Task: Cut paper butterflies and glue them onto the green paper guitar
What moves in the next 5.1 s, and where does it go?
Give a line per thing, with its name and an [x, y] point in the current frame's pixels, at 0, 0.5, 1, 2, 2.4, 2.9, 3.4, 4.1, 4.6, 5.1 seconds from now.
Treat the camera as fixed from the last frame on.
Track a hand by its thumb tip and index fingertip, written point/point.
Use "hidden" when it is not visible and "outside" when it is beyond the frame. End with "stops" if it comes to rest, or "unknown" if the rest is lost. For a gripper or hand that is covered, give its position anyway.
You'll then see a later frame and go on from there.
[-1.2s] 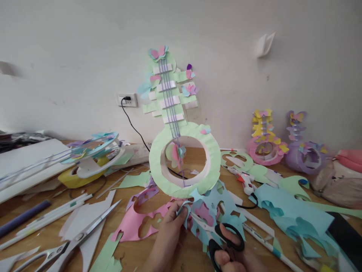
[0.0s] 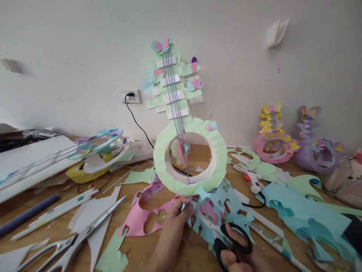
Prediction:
light blue paper sheet with cut-out holes: [222, 211] [222, 212] [221, 211] [222, 211] [222, 211] [222, 211] [222, 211] [220, 218] [219, 223] [219, 223]
right hand: [232, 227]/[232, 259] [229, 229]/[231, 262] [231, 228]/[232, 259] [231, 231]/[233, 262] [234, 230]/[234, 262] [233, 229]/[233, 260] [230, 228]/[233, 259] [232, 231]/[233, 262] [228, 234]/[232, 267] [218, 246]/[222, 253]

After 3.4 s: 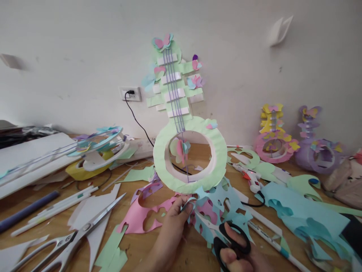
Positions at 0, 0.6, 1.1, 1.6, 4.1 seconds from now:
black-handled scissors: [219, 233] [219, 235] [216, 237] [219, 236] [229, 242]
light blue paper sheet with cut-out holes: [222, 209] [220, 216] [218, 221] stops
right hand: [230, 227]/[232, 257] [232, 229]/[232, 259] [227, 232]/[231, 265] [217, 244]/[221, 251] unknown

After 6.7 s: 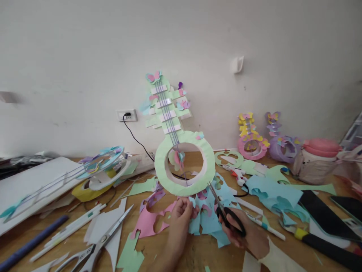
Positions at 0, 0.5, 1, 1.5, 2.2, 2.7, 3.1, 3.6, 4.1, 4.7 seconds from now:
black-handled scissors: [222, 209] [217, 229] [217, 228] [216, 227] [216, 225] [216, 225] [215, 223] [221, 218] [218, 224] [216, 224]
small light blue paper piece: [192, 202] [200, 204] [201, 205] [199, 203] [198, 203] [197, 202] [196, 203] [197, 203] stops
left hand: [194, 198]/[190, 208] [203, 205]/[198, 217] [203, 208]/[199, 219] [203, 208]/[198, 218] [200, 205]/[197, 214] [201, 204]/[197, 214] [199, 204]/[196, 212] [200, 206]/[196, 207] [199, 203]/[194, 200] [206, 207]/[201, 217]
right hand: [222, 213]/[221, 224] [214, 229]/[222, 245] [219, 227]/[221, 248] unknown

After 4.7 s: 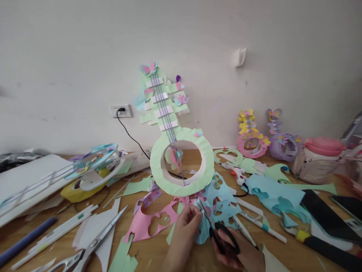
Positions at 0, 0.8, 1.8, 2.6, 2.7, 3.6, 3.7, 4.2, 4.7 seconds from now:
left hand: [204, 210]/[199, 221] [201, 206]/[197, 219] [201, 206]/[196, 219] [198, 204]/[195, 216] [196, 204]/[194, 214] [200, 205]/[198, 217] stops

